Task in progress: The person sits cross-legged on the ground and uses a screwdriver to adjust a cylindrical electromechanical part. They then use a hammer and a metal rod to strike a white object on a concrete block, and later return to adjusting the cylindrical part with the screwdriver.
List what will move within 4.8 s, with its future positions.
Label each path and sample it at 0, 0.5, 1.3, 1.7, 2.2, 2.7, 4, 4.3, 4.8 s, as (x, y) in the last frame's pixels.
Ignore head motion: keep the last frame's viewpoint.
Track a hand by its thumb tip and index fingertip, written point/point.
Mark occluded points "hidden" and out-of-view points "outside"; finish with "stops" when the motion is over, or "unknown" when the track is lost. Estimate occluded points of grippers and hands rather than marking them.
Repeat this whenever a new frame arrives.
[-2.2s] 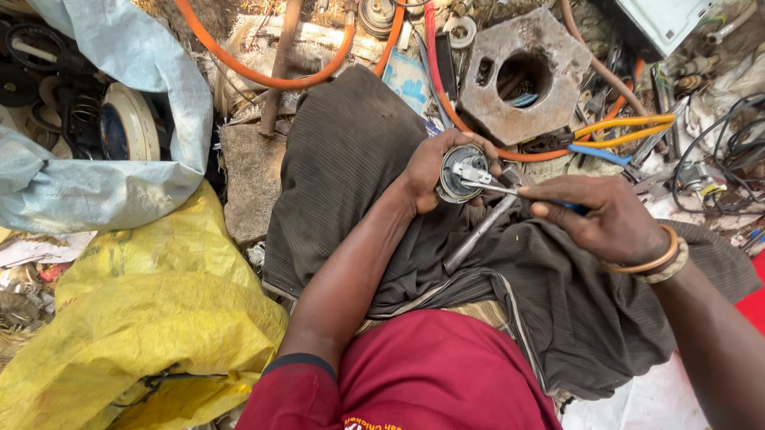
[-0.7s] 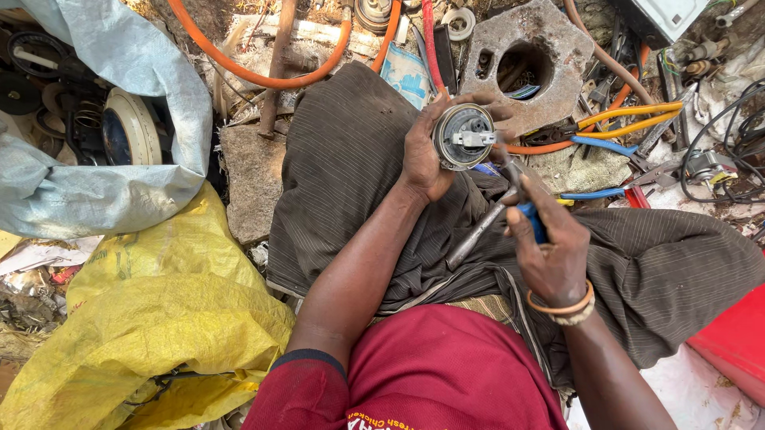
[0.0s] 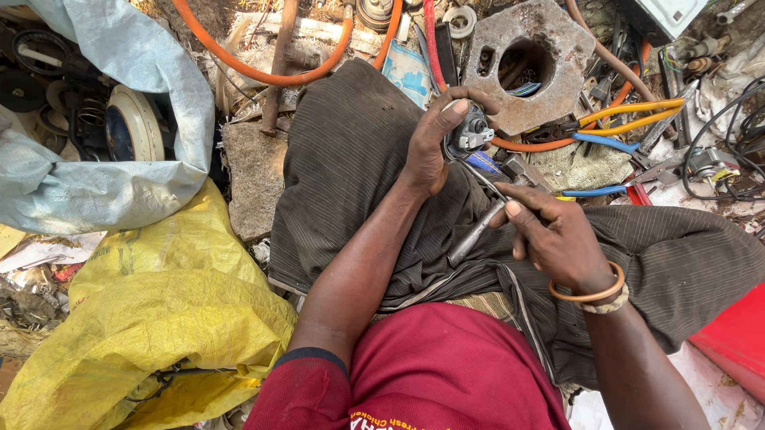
round metal electromechanical part: (467, 129) (438, 113) (430, 107) (441, 112) (443, 111) (453, 118) (429, 111) (429, 113) (440, 115)
blue-handled screwdriver: (502, 197) (465, 191) (451, 168) (491, 184) (476, 181) (490, 186) (469, 175) (469, 170) (491, 185)
left hand: (460, 102)/(481, 99) (409, 87)/(434, 80) (411, 88)/(416, 78) (414, 84)/(443, 75) (429, 86)/(439, 80) (415, 88)/(466, 78) (412, 92)/(423, 74) (413, 90)/(427, 74) (418, 93)/(444, 78)
right hand: (508, 208)/(496, 187) (459, 205)/(466, 180) (449, 174)/(456, 145) (489, 198)/(487, 170) (479, 189)/(470, 164) (498, 203)/(490, 174) (467, 195)/(472, 163) (466, 189)/(471, 156) (482, 196)/(483, 166)

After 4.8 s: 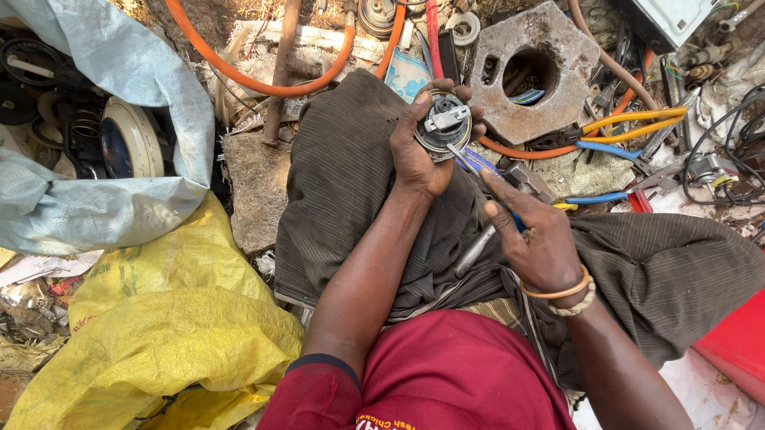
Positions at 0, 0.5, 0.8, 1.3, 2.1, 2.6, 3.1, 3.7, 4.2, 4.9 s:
round metal electromechanical part: (443, 123) (457, 126) (485, 146) (479, 144) (476, 113) (470, 122) (462, 134) (468, 136) (468, 145) (461, 138)
blue-handled screwdriver: (496, 195) (525, 203) (533, 174) (494, 168) (539, 169) (541, 160) (537, 162) (534, 185) (540, 188) (517, 180)
left hand: (422, 101)/(448, 85) (429, 102)/(477, 72) (463, 120)/(512, 109) (458, 119)/(498, 116) (450, 86)/(470, 86) (445, 86)/(481, 87) (444, 96)/(495, 88) (449, 106)/(496, 86) (456, 118)/(496, 100) (448, 105)/(482, 103)
right hand: (486, 206)/(487, 175) (509, 210)/(524, 200) (472, 186)/(525, 149) (463, 177)/(501, 131) (529, 167)/(547, 145) (526, 166)/(548, 136) (526, 166)/(541, 141) (535, 193)/(538, 167) (552, 191)/(535, 174) (507, 178)/(508, 160)

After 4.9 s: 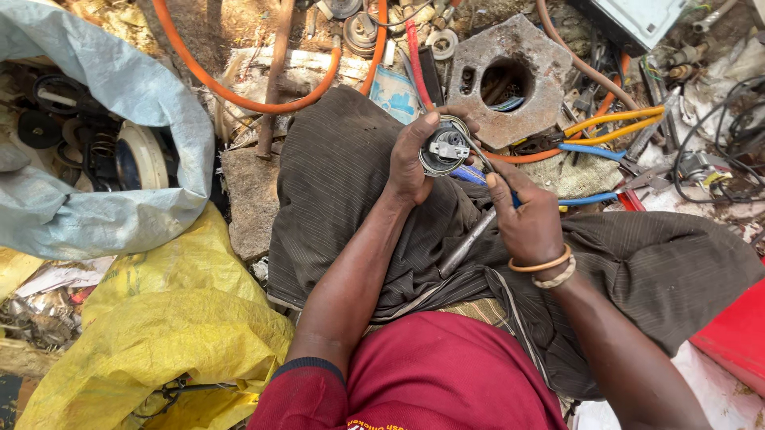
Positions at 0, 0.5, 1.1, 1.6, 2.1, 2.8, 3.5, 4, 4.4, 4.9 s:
round metal electromechanical part: (445, 146) (431, 144) (433, 144) (439, 146) (450, 151) (440, 143) (471, 129) (475, 123) (479, 118) (493, 169)
blue-handled screwdriver: (500, 183) (473, 165) (468, 163) (469, 179) (488, 191) (498, 193) (508, 148) (535, 173) (551, 188) (555, 188)
thin brass ring: (445, 143) (431, 143) (433, 144) (438, 146) (448, 153) (495, 146) (512, 144) hidden hidden hidden
left hand: (429, 115)/(463, 112) (410, 114)/(443, 111) (410, 114)/(439, 110) (417, 114)/(446, 108) (432, 122)/(469, 123) (411, 118)/(446, 108) (451, 99)/(474, 99) (458, 85)/(490, 80) (433, 91)/(485, 71) (410, 97)/(446, 72)
right hand: (489, 181)/(491, 165) (471, 179)/(483, 152) (470, 182)/(472, 152) (457, 180)/(475, 167) (488, 192)/(478, 199) (485, 197)/(489, 193) (497, 146)/(511, 143) (357, 108)/(359, 94) (552, 156)/(571, 131) (483, 201)/(486, 147)

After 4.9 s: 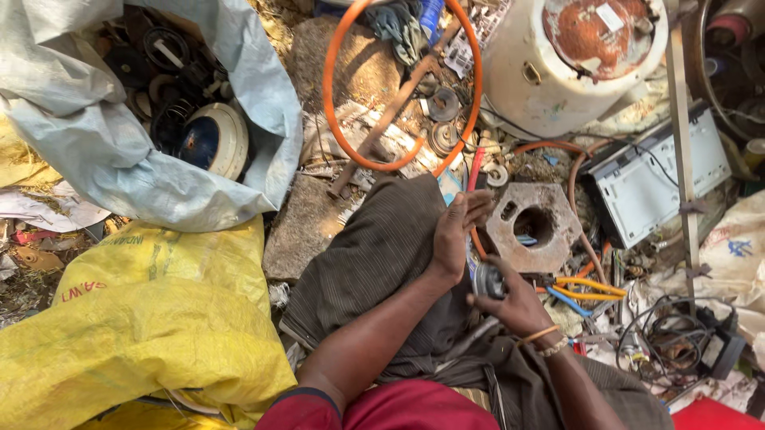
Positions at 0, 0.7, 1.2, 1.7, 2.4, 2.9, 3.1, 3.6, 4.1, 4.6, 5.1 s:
small metal valve fitting: (642, 261) (642, 261) (642, 261) (642, 261) (636, 267) (632, 272) (634, 272) (600, 308) (501, 217) (484, 208) (486, 208)
left hand: (460, 201)/(488, 194) (446, 191)/(479, 195) (430, 186)/(454, 198) (387, 220)/(386, 226) (369, 258)/(361, 273) (381, 257)/(373, 273) (410, 264)/(405, 271) (549, 308)/(549, 277) (484, 221)/(471, 209) (475, 213)/(465, 198) (477, 208)/(459, 203)
right hand: (470, 304)/(486, 260) (495, 216)/(496, 187) (581, 309)/(584, 296) (484, 300)/(492, 285) (595, 256)/(624, 245) (609, 265)/(617, 257) (606, 276)/(621, 266) (556, 310)/(569, 292) (479, 303)/(475, 291) (457, 306)/(456, 297) (456, 306)/(455, 298)

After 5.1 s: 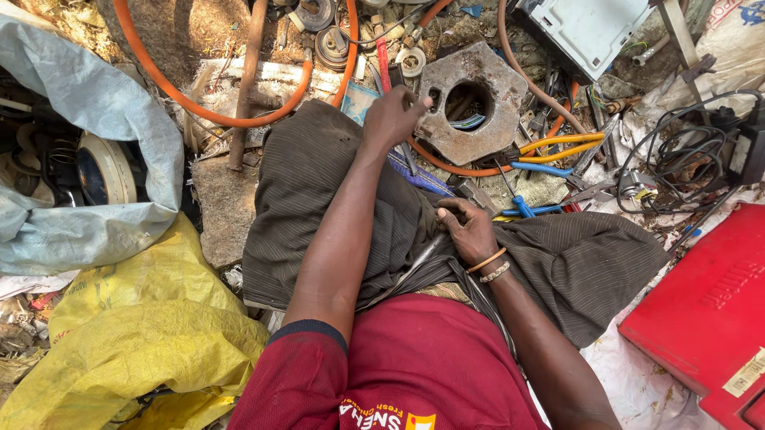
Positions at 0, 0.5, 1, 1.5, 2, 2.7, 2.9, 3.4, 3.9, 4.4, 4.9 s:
small metal valve fitting: (421, 104) (427, 116) (435, 132) (445, 151) (409, 129) (370, 106) (381, 116) (396, 115) (408, 109) (407, 106) (412, 109)
flat metal file: (595, 146) (595, 146) (595, 146) (595, 146) (595, 146) (595, 146) (595, 146) (593, 150) (595, 148) (600, 145) (658, 142)
left hand: (428, 102)/(410, 104) (391, 82)/(400, 58) (367, 82)/(371, 78) (440, 157)/(430, 125) (370, 136)/(348, 117) (370, 114)/(370, 95) (386, 135)/(385, 105) (401, 122)/(399, 98) (413, 131)/(397, 97) (406, 133)/(396, 100) (403, 128)/(399, 103)
right hand: (439, 213)/(439, 204) (436, 215)/(436, 207) (435, 212)/(437, 203) (446, 175)/(460, 143) (619, 209)/(611, 198) (571, 150)/(593, 135) (568, 150)/(597, 138) (580, 142)/(600, 134) (595, 136)/(605, 134) (594, 138)/(603, 114) (630, 131)/(652, 128)

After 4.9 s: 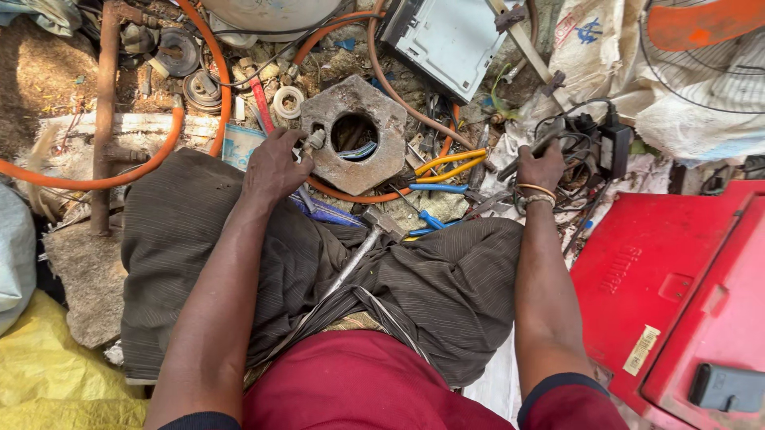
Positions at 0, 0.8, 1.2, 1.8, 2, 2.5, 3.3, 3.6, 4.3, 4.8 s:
small metal valve fitting: (313, 141) (343, 132) (338, 137) (346, 141) (337, 145) (342, 147) (346, 147) (345, 148) (351, 142) (345, 127)
flat metal file: (530, 153) (434, 193) (358, 209) (345, 186) (317, 186) (242, 180) (226, 172) (220, 170) (253, 176) (245, 159)
left hand: (307, 160)/(301, 135) (332, 148)/(331, 127) (328, 149)/(340, 118) (328, 139)/(334, 132) (322, 135)/(325, 132) (322, 139)/(326, 138) (327, 143)/(331, 140) (326, 145)/(329, 141) (344, 136)/(338, 141) (345, 126)/(333, 116)
right hand: (521, 139)/(540, 134) (469, 140)/(449, 145) (396, 217)/(397, 185) (408, 190)/(411, 179) (405, 171)/(406, 165) (371, 143)/(373, 135) (355, 132)/(357, 125) (342, 130)/(344, 121) (353, 142)/(354, 116) (365, 124)/(376, 92)

